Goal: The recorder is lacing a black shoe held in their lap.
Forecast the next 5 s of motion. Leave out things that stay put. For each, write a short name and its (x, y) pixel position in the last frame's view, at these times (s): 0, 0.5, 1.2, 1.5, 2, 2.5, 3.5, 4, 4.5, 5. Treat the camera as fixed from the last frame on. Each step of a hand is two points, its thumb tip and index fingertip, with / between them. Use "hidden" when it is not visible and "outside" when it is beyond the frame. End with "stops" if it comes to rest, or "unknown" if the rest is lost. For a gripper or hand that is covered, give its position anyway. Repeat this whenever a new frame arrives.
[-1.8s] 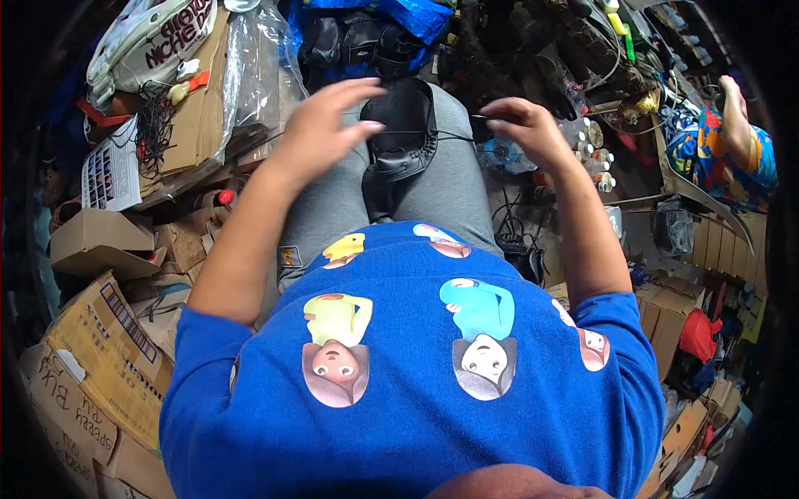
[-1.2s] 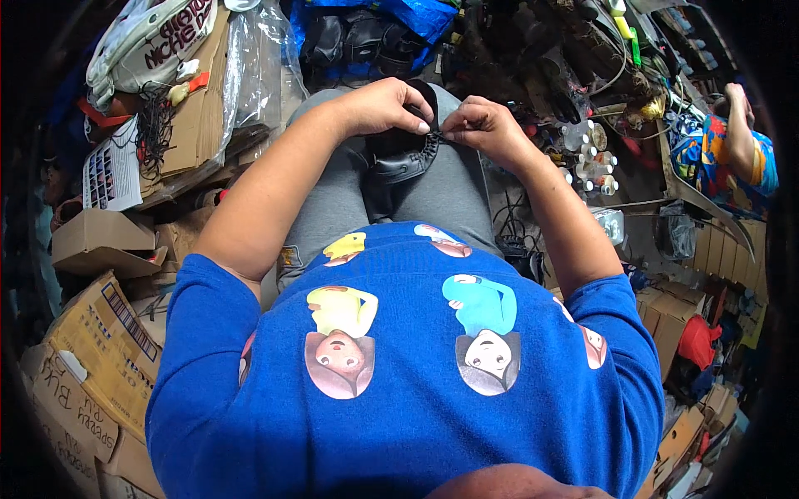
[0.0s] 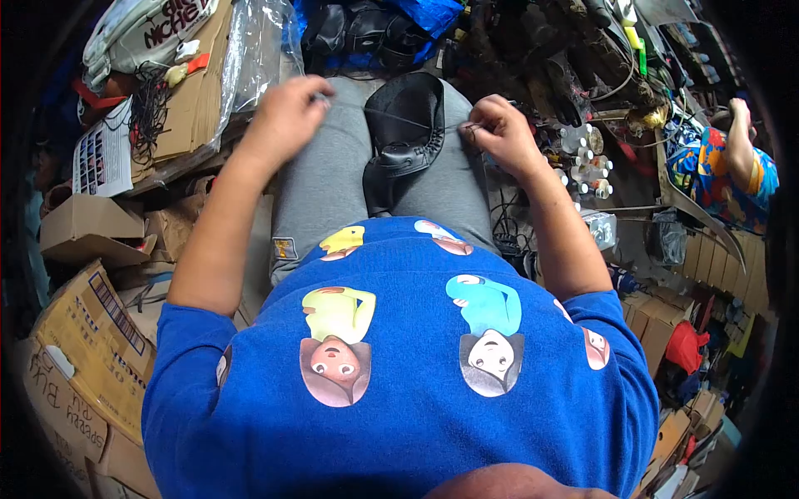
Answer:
thin black lace: (433, 128) (428, 132) (431, 151) (431, 151) (429, 150) (434, 159) (427, 150) (422, 149) (419, 148) (403, 149)
left hand: (328, 104)/(331, 95) (298, 55)/(299, 81) (406, 172)/(410, 143) (397, 179)/(404, 152) (435, 129)/(434, 107) (428, 130)/(435, 119) (429, 131)/(442, 117) (421, 133)/(439, 115) (424, 132)/(441, 115) (371, 102)/(401, 90)
right hand: (465, 128)/(472, 124) (513, 94)/(509, 125) (441, 108)/(447, 87) (443, 115)/(461, 112) (434, 153)/(441, 152) (461, 165)/(458, 156) (458, 152)/(448, 142) (452, 154)/(449, 143) (454, 145)/(446, 137) (456, 157)/(443, 142)

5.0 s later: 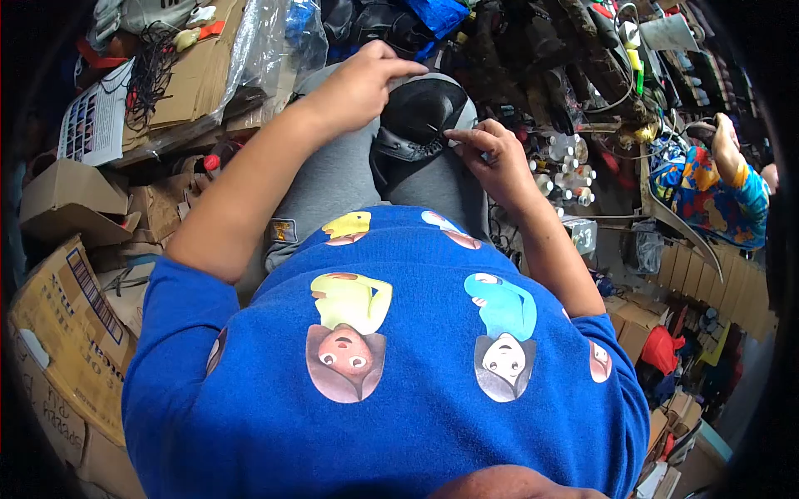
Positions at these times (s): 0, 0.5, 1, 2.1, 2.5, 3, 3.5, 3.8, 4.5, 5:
thin black lace: (441, 133) (437, 133) (435, 133) (439, 138) (439, 139) (446, 140) (443, 138) (443, 140) (449, 143) (455, 144)
left hand: (385, 90)/(417, 82) (402, 129)/(413, 125) (400, 125)/(414, 124) (406, 136)/(421, 126) (421, 132)/(421, 124) (413, 110)/(404, 111) (412, 133)/(421, 125) stops
right hand: (461, 152)/(450, 137) (468, 156)/(448, 137) (471, 147)/(446, 133) (457, 152)/(446, 134) (448, 144)/(443, 128) (455, 148)/(443, 131) (448, 149)/(440, 130) (442, 136)/(440, 126) (453, 137)/(459, 138) (474, 176)/(473, 170)

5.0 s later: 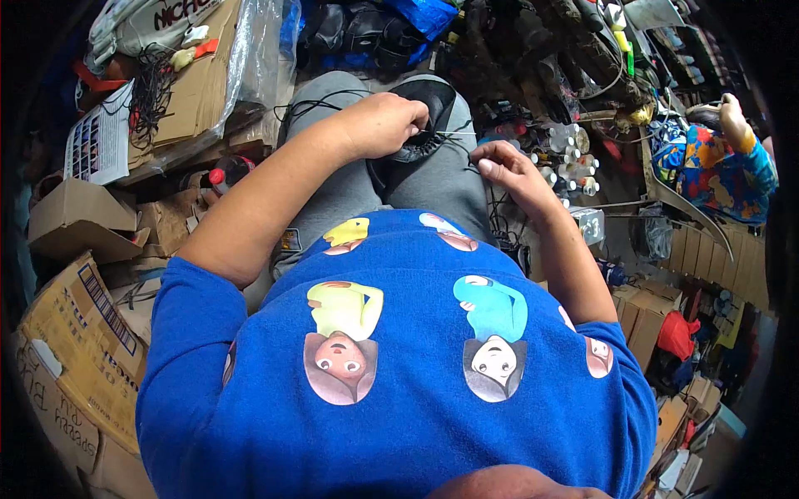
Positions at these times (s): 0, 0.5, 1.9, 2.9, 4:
black leather shoe: (424, 121) (425, 123) (428, 139) (428, 139) (435, 121)
right hand: (473, 172)/(473, 166) (499, 107)/(501, 105) (615, 220)/(616, 211) (525, 165)/(528, 167) (466, 139)/(462, 130)

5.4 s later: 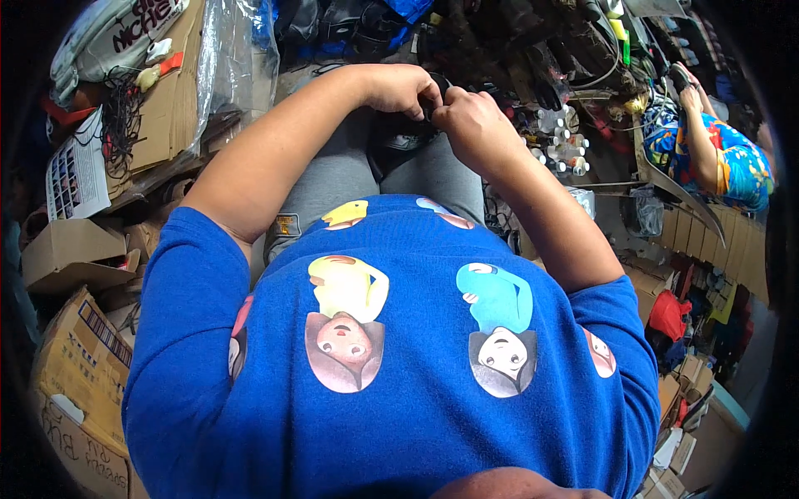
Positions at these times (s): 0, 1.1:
left hand: (416, 120)/(434, 114) (369, 74)/(371, 70)
right hand: (451, 123)/(440, 120) (510, 93)/(494, 95)

